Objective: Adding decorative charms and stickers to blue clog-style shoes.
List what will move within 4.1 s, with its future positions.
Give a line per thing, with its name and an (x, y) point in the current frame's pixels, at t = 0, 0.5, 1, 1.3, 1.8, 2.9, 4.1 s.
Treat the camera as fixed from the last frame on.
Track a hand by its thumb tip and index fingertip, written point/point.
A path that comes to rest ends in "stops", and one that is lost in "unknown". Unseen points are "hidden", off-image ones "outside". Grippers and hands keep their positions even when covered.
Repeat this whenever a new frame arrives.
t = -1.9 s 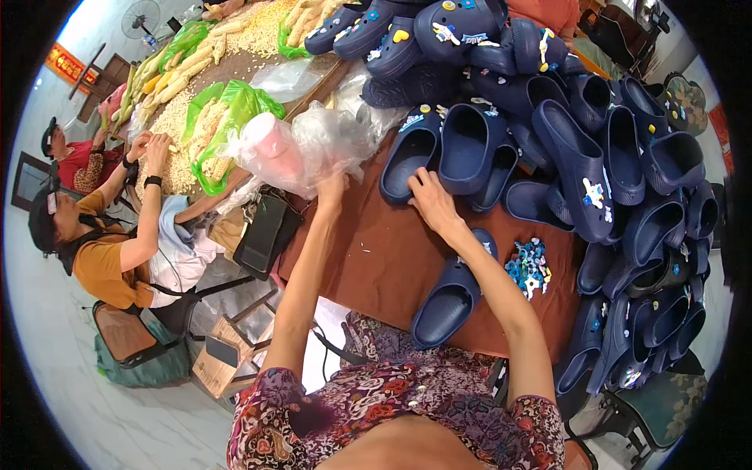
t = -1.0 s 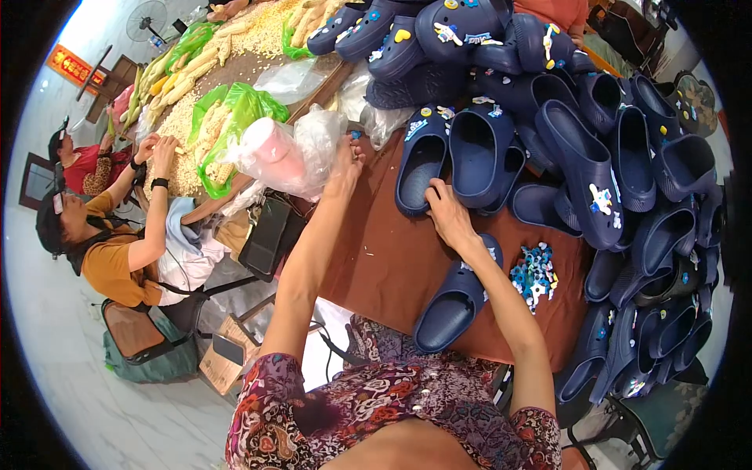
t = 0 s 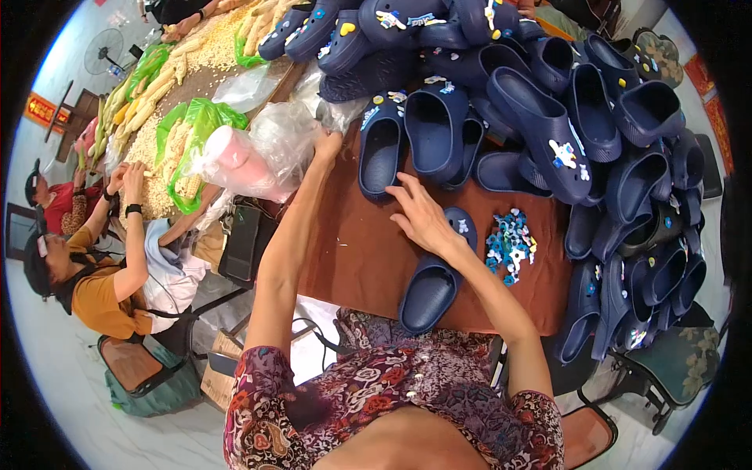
navy clog with white charms: (436, 277) (436, 277) (428, 259) (427, 255) (425, 258) (420, 264) (426, 264)
blue flower charm: hidden hidden hidden hidden (484, 268) (451, 251) (452, 249)
left hand: (338, 129)/(324, 116) (379, 231)/(385, 218) (427, 283)/(425, 264) (442, 262)/(436, 258) (437, 261)/(437, 257) (431, 276)/(436, 272) (403, 244)/(424, 243)
right hand: (397, 216)/(393, 189) (479, 288)/(482, 276) (440, 295)/(451, 269) (482, 278)/(490, 268) (484, 271)/(488, 268) (455, 250)/(459, 247) (499, 268)/(499, 260)

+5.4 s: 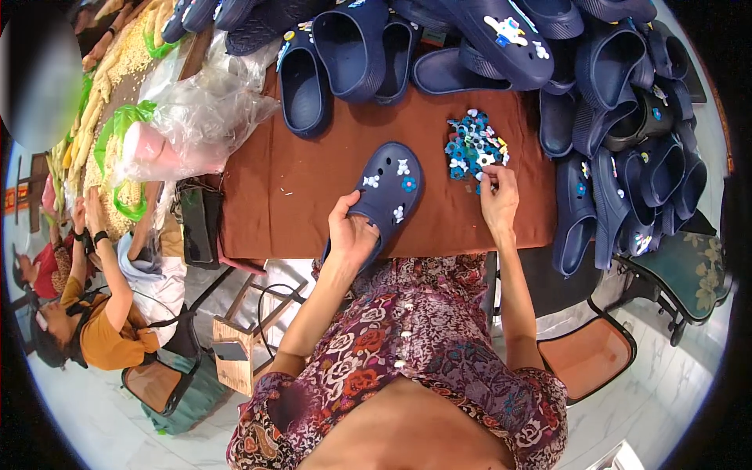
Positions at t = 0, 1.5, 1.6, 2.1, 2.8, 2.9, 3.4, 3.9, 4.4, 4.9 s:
navy clog with white charms: (381, 201) (380, 213) (378, 215) (372, 214) (375, 214) (377, 215) (380, 220) (375, 217) (371, 214) (369, 215)
blue flower charm: (409, 184) (428, 199) (430, 205) (424, 204) (424, 214) (427, 214) (423, 215) (409, 202) stops
small white heart charm: (483, 175) (429, 179) (421, 183) (429, 188) (417, 189) (417, 189) (409, 186) (395, 174) stops
left hand: (354, 190)/(370, 185) (383, 220)/(400, 193) (390, 227)/(405, 199) (391, 234)/(401, 225) (384, 236)/(399, 217) (386, 239)/(398, 222) (377, 222)/(392, 204) (364, 195)/(381, 192) (372, 209)/(382, 201) (359, 203)/(373, 195)
right hand: (486, 175)/(488, 170) (437, 182)/(439, 176) (425, 186)/(426, 178) (431, 190)/(436, 173) (418, 191)/(420, 159) (420, 191)/(421, 160) (411, 185)/(412, 162) (484, 185)/(483, 176) (481, 203)/(485, 190) (485, 196)/(487, 188)

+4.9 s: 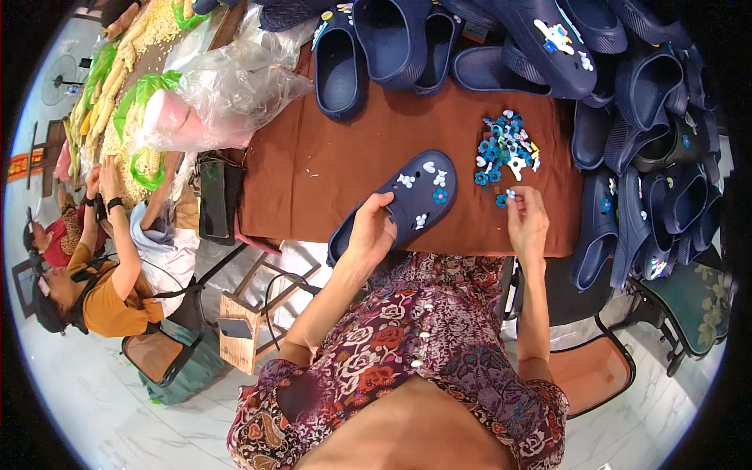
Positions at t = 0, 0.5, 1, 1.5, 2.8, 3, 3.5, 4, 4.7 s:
white bow charm: (511, 194) (437, 182) (439, 188) (441, 190) (429, 180) (426, 179) (423, 176) (410, 166) (411, 165)
left hand: (388, 192)/(402, 186) (405, 203)/(421, 192) (416, 215)/(420, 196) (414, 220)/(420, 196) (405, 203)/(417, 189) (406, 207)/(415, 192) (401, 202)/(411, 192) (373, 189)/(388, 182) (373, 188)/(384, 180)
right hand: (513, 199)/(516, 192) (439, 190)/(442, 182) (443, 191)/(456, 166) (442, 191)/(459, 149) (427, 199)/(431, 181) (422, 196)/(425, 182) (417, 194)/(424, 183) (504, 199)/(509, 190) (476, 170)/(488, 156)

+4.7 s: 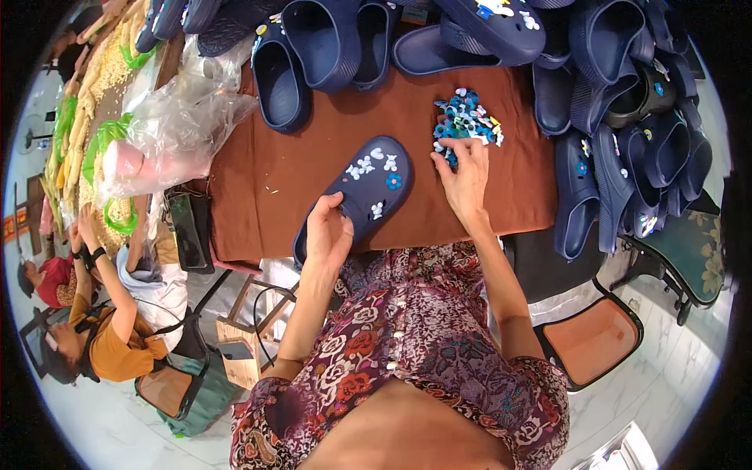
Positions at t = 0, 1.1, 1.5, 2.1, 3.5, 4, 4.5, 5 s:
navy clog with white charms: (358, 195) (350, 198) (339, 190) (342, 196) (369, 196) (370, 193) (364, 192) (363, 192)
small white charm: (438, 147) (381, 186) (361, 192) (363, 200) (348, 173) stops
left hand: (334, 194)/(344, 184) (338, 189)/(347, 184) (362, 210)/(363, 196) (364, 202)/(366, 192) (336, 172)/(356, 169) (357, 188)/(371, 180) (360, 197)/(363, 183) (358, 196)/(360, 182)
right hand: (437, 156)/(447, 140) (385, 187)/(387, 181) (369, 193)/(364, 184) (376, 203)/(370, 192) (390, 219)/(394, 193) (391, 214)/(392, 195) (465, 162)/(472, 146) (454, 168)/(460, 155)

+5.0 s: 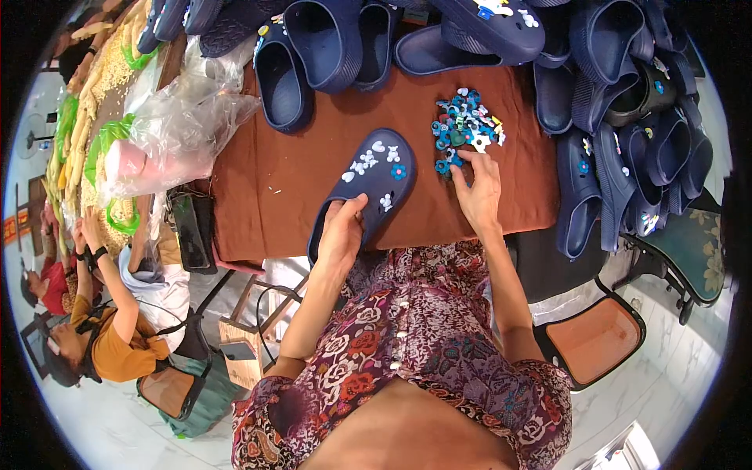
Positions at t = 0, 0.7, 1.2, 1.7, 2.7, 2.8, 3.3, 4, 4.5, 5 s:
navy clog with white charms: (365, 192) (365, 193) (363, 194) (361, 193) (362, 193) (361, 193) (362, 193) (356, 192) (342, 192) (332, 194)
blue flower charm: (398, 172) (400, 171) (402, 171) (400, 171) (401, 171) (401, 170) (402, 169) (387, 169) (387, 172) (379, 165)
small white heart charm: (378, 147) (379, 146) (381, 146) (380, 146) (381, 145) (380, 145) (381, 144) (361, 141) (360, 143) (354, 138)
white bow charm: (368, 159) (369, 157) (371, 158) (371, 157) (372, 156) (371, 156) (373, 156) (350, 156) (349, 159) (345, 153)
small white charm: (348, 176) (349, 176) (352, 175) (351, 175) (352, 175) (352, 175) (353, 173) (330, 178) (327, 184) (325, 174)
round blue and white charm: hidden hidden (440, 128) (403, 192) (399, 195) (400, 194) (389, 199) (380, 199) (381, 201) (375, 193)
left hand: (361, 195)/(362, 182) (361, 193)/(363, 183) (366, 191)/(366, 197) (375, 195)/(383, 194) (378, 203)/(382, 194) (381, 204)/(384, 191) (383, 217)/(383, 197) (371, 208)/(366, 191) (372, 210)/(369, 198) (369, 201)/(363, 188)
right hand: (455, 168)/(462, 154) (443, 146)/(446, 127) (439, 132)/(441, 122) (413, 191)/(408, 187) (399, 194)/(403, 197) (402, 193)/(405, 194) (394, 208)/(393, 190) (387, 210)/(394, 203) (386, 210)/(393, 200) (391, 177)/(399, 152)

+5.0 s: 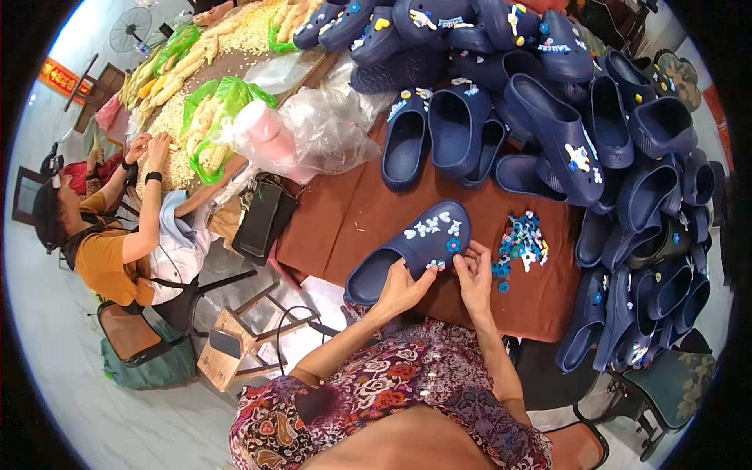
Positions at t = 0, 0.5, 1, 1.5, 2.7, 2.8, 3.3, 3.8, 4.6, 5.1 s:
navy clog with white charms: (408, 250) (414, 231) (422, 203) (440, 194) (360, 135) (358, 136) (355, 135) (357, 135) (356, 148) (356, 148)
navy clog with yellow and lettering charms: (407, 139) (407, 139) (407, 139) (407, 139) (407, 139) (407, 139) (407, 139) (408, 154) (395, 237) (392, 239)
clear plastic bag with pink cups: (300, 135) (300, 135) (300, 135) (289, 137) stops
blue flower charm: (454, 244) (434, 202) (446, 170) (467, 150) (371, 123) (369, 125) (371, 128) (370, 127) (372, 113) (372, 113)
small white heart charm: (444, 216) (432, 185) (419, 153) (441, 133) hidden hidden hidden hidden hidden hidden
white bow charm: (432, 224) (423, 197) (413, 169) (435, 149) hidden hidden hidden hidden hidden hidden
small white charm: (410, 233) (406, 212) (402, 191) (422, 169) hidden hidden hidden hidden hidden hidden
round blue and white charm: (441, 264) (434, 227) (452, 195) (473, 176) hidden hidden hidden hidden hidden hidden
left hand: (435, 268)/(433, 256) (425, 243)/(425, 228) (440, 237)/(436, 210) (369, 140)/(358, 118) (368, 164)/(330, 142) (368, 168)/(324, 146) (368, 171)/(326, 142) (367, 168)/(326, 140) (387, 245)/(372, 218) (388, 269)/(386, 252)
right hand: (455, 258)/(467, 242) (420, 271)/(441, 242) (414, 275)/(428, 253) (428, 261)/(443, 237) (354, 188)/(371, 179) (360, 192)/(376, 178) (403, 178)/(425, 170) (414, 192)/(431, 183) (406, 291)/(422, 276) (406, 280)/(423, 264)

